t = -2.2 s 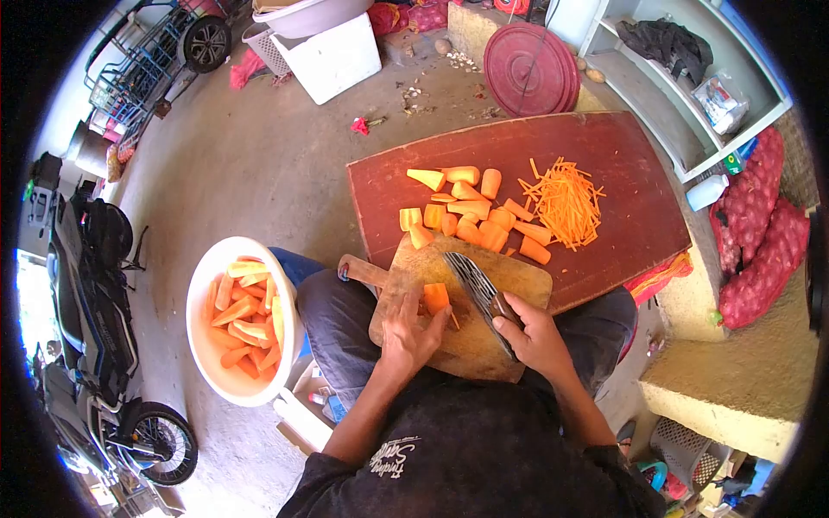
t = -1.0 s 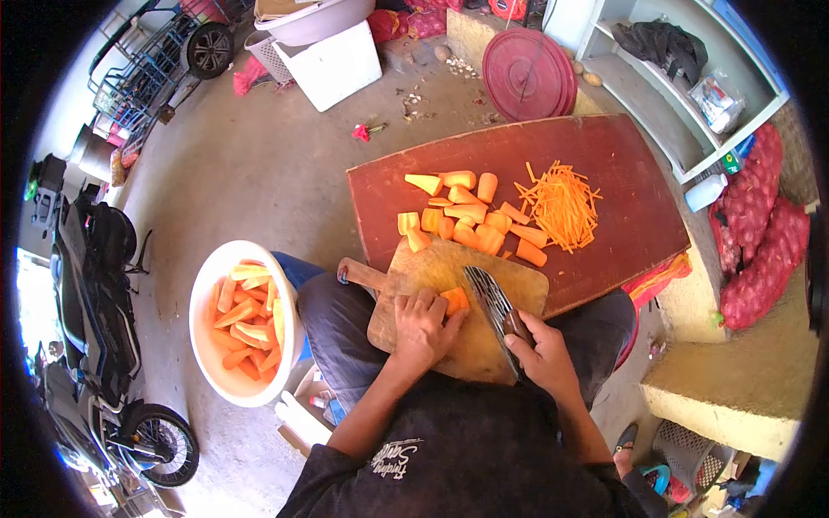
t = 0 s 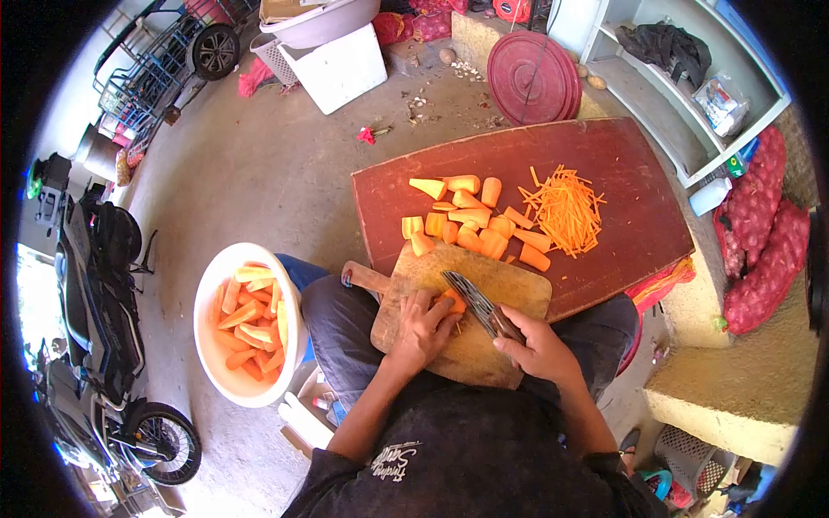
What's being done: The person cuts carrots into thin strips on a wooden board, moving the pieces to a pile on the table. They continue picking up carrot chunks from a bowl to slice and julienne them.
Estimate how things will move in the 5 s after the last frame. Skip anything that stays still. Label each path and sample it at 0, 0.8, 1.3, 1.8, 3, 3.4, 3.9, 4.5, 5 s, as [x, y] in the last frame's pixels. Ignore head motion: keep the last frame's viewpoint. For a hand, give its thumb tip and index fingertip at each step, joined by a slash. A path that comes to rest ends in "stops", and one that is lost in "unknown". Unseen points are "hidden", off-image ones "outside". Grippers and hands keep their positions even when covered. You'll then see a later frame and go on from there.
right hand: [496, 340]/[491, 309] [509, 321]/[501, 311] stops

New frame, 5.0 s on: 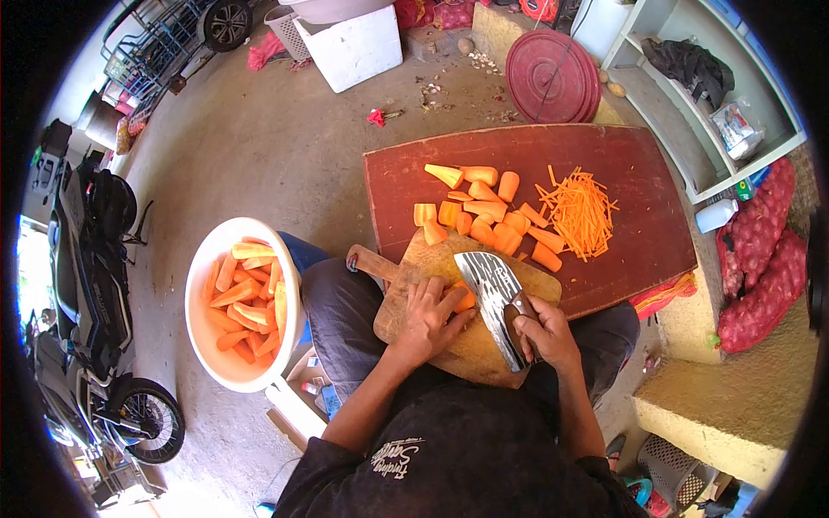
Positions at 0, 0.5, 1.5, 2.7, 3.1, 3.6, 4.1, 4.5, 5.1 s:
cleaver knife with wooden handle: [495, 294] [495, 294] [494, 296] [482, 310] [478, 311] [466, 304] [469, 311] [466, 311] [459, 304]
left hand: [468, 315]/[465, 290] [467, 314]/[464, 291] [465, 312]/[465, 289] [457, 318]/[466, 295] [451, 321]/[462, 296] [450, 322]/[459, 296] [447, 317]/[454, 298] [444, 320]/[452, 301] [441, 317]/[448, 300]
right hand: [517, 319]/[509, 299] [518, 319]/[510, 301] [514, 325]/[506, 308] [496, 352]/[499, 325] [492, 352]/[496, 324] [474, 334]/[478, 305] [484, 351]/[487, 321] [478, 348]/[482, 321] [475, 345]/[480, 315]

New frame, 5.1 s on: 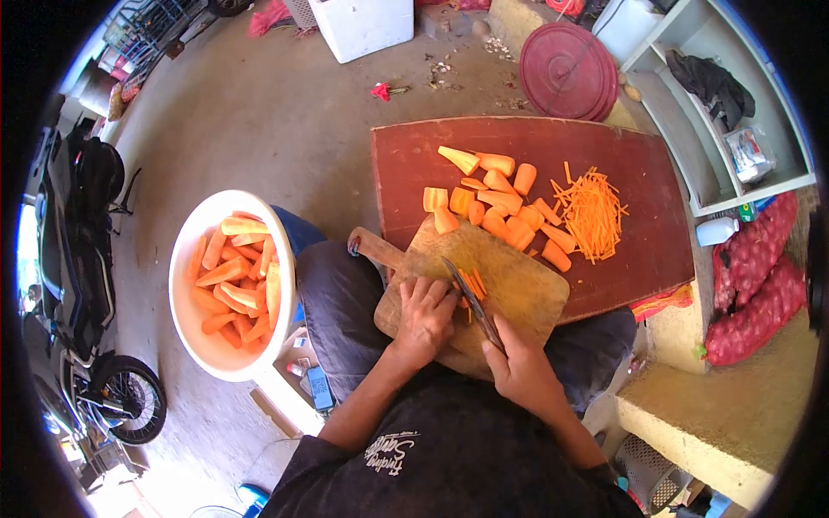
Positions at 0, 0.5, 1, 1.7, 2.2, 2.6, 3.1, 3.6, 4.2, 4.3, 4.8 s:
cleaver knife with wooden handle: [471, 300] [468, 299] [470, 303] [465, 299] [469, 303] [477, 294] [483, 315] [492, 313] [592, 274] [614, 259] [613, 263]
sliced carrot chunk: [471, 285] [470, 285] [470, 286] [468, 284] [470, 284] [474, 283] [479, 281] [466, 291] [580, 223] [594, 223] hidden
left hand: [447, 311]/[456, 294] [446, 318]/[457, 295] [442, 316]/[453, 297] [445, 314]/[456, 296] [446, 313]/[454, 295] [456, 300]/[456, 293] [443, 293]/[437, 276] [454, 305]/[459, 277] [557, 244]/[588, 223] [569, 236]/[596, 216] [558, 263]/[570, 246]
right hand: [486, 345]/[491, 314] [480, 342]/[485, 315] [481, 344]/[488, 317] [477, 335]/[481, 308] [475, 333]/[479, 307] [491, 335]/[490, 311] [510, 346]/[504, 328] [513, 332]/[502, 335] [614, 283]/[597, 275] [626, 271]/[614, 264] [626, 284]/[617, 269]

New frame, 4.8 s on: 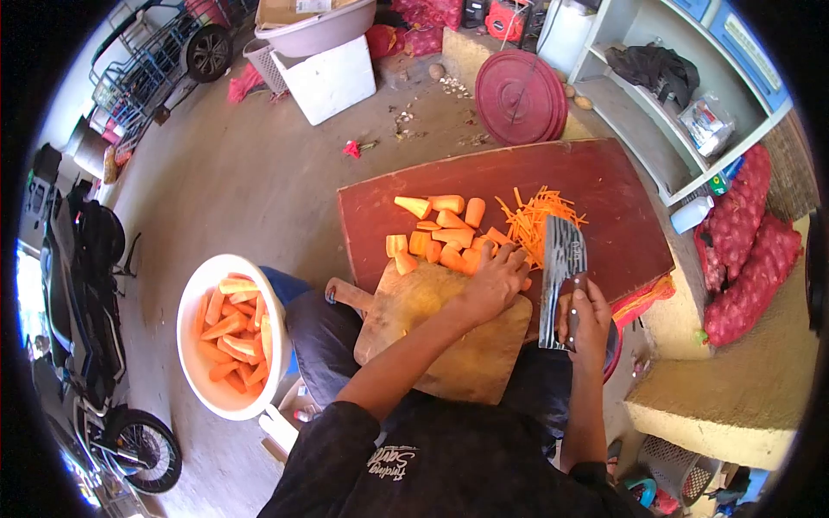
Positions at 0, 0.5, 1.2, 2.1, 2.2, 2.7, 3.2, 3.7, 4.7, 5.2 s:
cleaver knife with wooden handle: [562, 272] [426, 357] [515, 302] [483, 333] [483, 334] [467, 335] [460, 355] [454, 346] [444, 339] [438, 335]
tapered carrot chunk: [405, 262] [405, 262] [405, 262] [408, 266] [408, 267] [436, 330] [439, 328] stops
left hand: [515, 283]/[524, 265] [384, 276]/[384, 268] [492, 292]/[488, 258] [410, 277]/[406, 254] [410, 279]/[407, 256] [439, 344]/[436, 331] [431, 353]/[437, 332] [428, 353]/[437, 333] [423, 348]/[431, 332] [424, 347]/[429, 332]
right hand: [578, 288]/[568, 277] [454, 378]/[446, 363] [526, 343]/[518, 313] [497, 370]/[499, 341] [496, 370]/[498, 341] [483, 368]/[483, 346] [477, 396]/[482, 368] [466, 377]/[468, 355] [456, 373]/[459, 354] [454, 369]/[455, 350]

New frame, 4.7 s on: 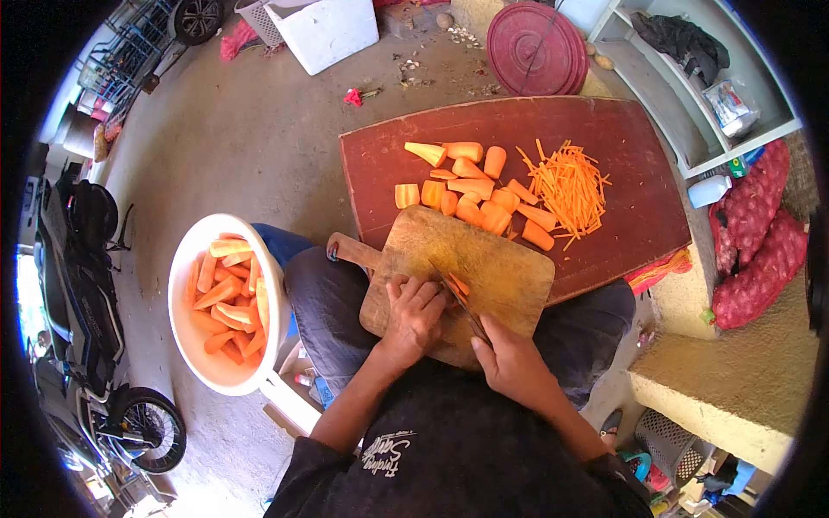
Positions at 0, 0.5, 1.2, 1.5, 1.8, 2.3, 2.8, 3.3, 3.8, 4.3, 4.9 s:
cleaver knife with wooden handle: [462, 303] [457, 299] [455, 300] [451, 296] [449, 291] [468, 310] [478, 335] [479, 333] [519, 285] [474, 299] [590, 234]
tapered carrot chunk: [456, 286] [454, 284] [452, 284] [452, 283] [452, 283] [452, 283] [461, 288] [464, 283] [452, 280] [449, 287] [588, 204]
left hand: [437, 312]/[447, 294] [439, 311]/[445, 294] [436, 318]/[441, 296] [436, 319]/[442, 296] [436, 318]/[442, 298] [431, 298]/[422, 280] [452, 301]/[454, 269] [455, 285]/[454, 257] [442, 307]/[435, 272] [439, 302]/[437, 272] [543, 211]/[569, 187]
right hand: [476, 342]/[479, 319] [475, 338]/[476, 316] [473, 341]/[476, 317] [468, 337]/[471, 311] [467, 331]/[469, 309] [493, 355]/[494, 326] [496, 369]/[480, 342] [497, 372]/[481, 344] [549, 301]/[535, 295] [501, 310]/[484, 309] [608, 247]/[593, 239]

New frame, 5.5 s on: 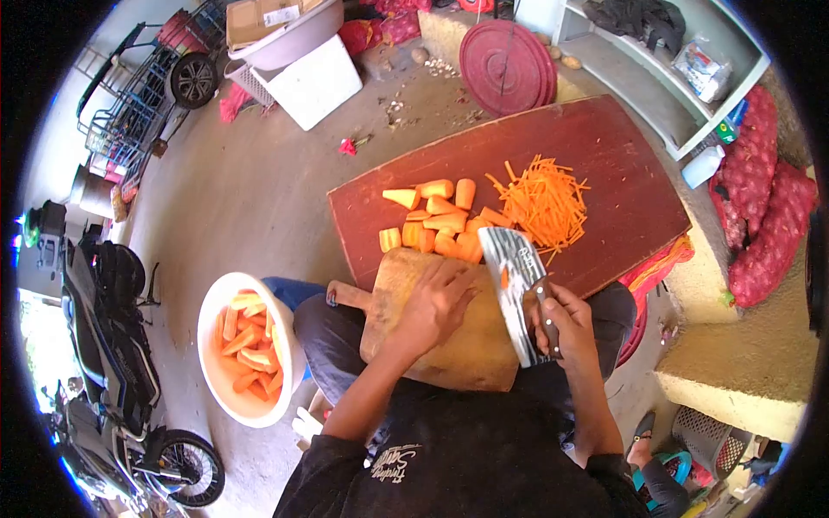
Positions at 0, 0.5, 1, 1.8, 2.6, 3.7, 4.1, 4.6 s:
cleaver knife with wooden handle: [517, 282] [458, 339] [554, 262] [562, 240] [490, 302] [448, 329] [453, 344] [449, 343]
thin carrot slice: [417, 215] [417, 215] [417, 215] [417, 215] [422, 212] [429, 324] [435, 323] [436, 326]
left hand: [469, 295]/[472, 275] [424, 343]/[425, 331] [535, 252]/[532, 232] [532, 231]/[541, 224] [415, 220]/[414, 214] [431, 343]/[433, 324] [425, 353]/[430, 328] [425, 352]/[431, 327]
right hand: [547, 297]/[532, 287] [486, 349]/[478, 354] [577, 278]/[562, 269] [574, 263]/[569, 244] [510, 332]/[503, 315] [466, 357]/[467, 337] [476, 383]/[477, 354] [468, 377]/[469, 351]

